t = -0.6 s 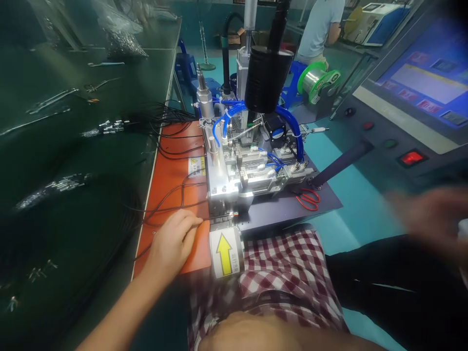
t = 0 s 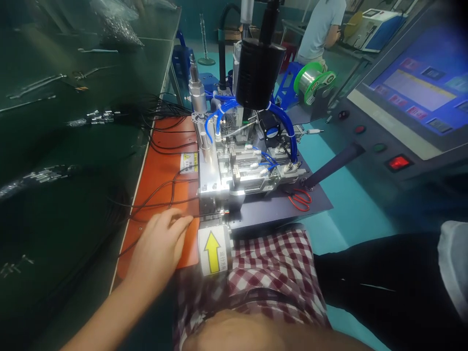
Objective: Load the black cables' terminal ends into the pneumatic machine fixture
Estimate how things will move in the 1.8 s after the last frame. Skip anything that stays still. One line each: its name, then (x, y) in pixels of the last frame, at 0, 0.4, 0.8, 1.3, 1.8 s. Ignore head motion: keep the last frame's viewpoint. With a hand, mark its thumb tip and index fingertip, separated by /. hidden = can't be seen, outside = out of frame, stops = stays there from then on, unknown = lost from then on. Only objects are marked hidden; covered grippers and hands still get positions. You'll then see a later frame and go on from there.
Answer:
left hand: (184, 227)/(191, 219) (181, 238)/(190, 220) (182, 238)/(183, 220) (182, 237)/(185, 218) (181, 225)/(184, 208)

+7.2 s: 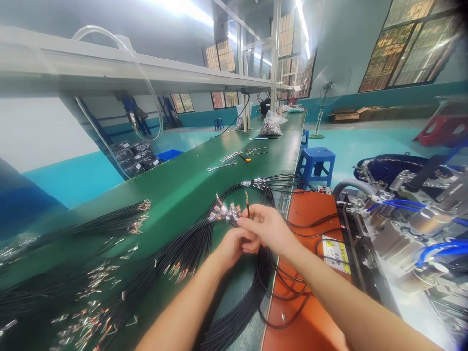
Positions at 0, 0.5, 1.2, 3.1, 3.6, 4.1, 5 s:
single black cable: (263, 258) (262, 260) (263, 262) (272, 141) (236, 180) (243, 328) outside
left hand: (257, 232)/(250, 242) (255, 237)/(251, 243) (255, 237)/(257, 245) (264, 124)/(261, 126) (240, 182)/(238, 183) (232, 337)/(231, 350) outside

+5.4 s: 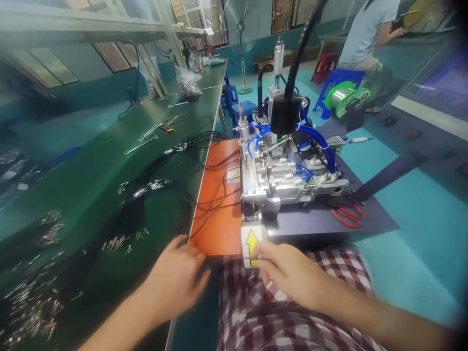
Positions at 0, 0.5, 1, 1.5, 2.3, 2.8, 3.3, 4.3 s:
single black cable: (212, 256) (230, 241) (240, 233) (237, 231) (158, 161) (156, 176) (179, 185) (183, 187)
left hand: (209, 265)/(201, 272) (241, 239)/(247, 241) (261, 230)/(261, 242) (259, 233)/(254, 242) (142, 141)/(146, 144) (148, 157)/(169, 169) (182, 184)/(189, 196) (184, 195)/(188, 194)
right hand: (259, 261)/(254, 270) (262, 235)/(262, 233) (262, 226)/(263, 232) (257, 229)/(258, 231) unknown

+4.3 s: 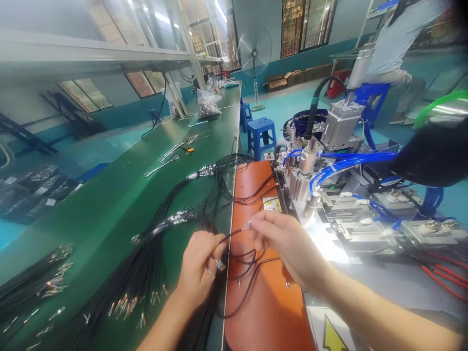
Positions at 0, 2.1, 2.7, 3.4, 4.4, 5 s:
single black cable: (225, 239) outside (367, 343) (343, 312) (342, 315) (338, 301)
right hand: (250, 220)/(251, 235) outside (393, 336)/outside (362, 308)/(362, 316) (363, 315)/(370, 326) (356, 306)/(365, 321)

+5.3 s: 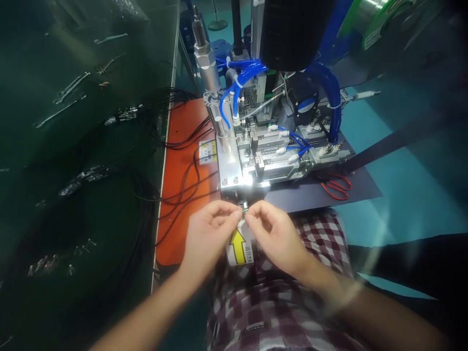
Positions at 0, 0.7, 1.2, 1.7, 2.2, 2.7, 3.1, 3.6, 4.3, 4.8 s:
single black cable: (235, 214) (233, 217) (236, 223) (236, 224) (237, 222) (240, 228) (237, 223) stops
left hand: (244, 213)/(240, 218) (242, 212)/(240, 219) (248, 223)/(245, 225) (246, 222)/(241, 229) (246, 221)/(242, 229) (251, 228)/(247, 234) (246, 221)/(242, 229) stops
right hand: (245, 218)/(247, 226) (328, 196)/(323, 204) (249, 222)/(251, 228) (246, 226)/(248, 231) (247, 220)/(251, 226) (248, 219)/(253, 226) (245, 222)/(249, 225) (243, 222)/(248, 225) (248, 220)/(249, 226) (245, 216)/(247, 222)

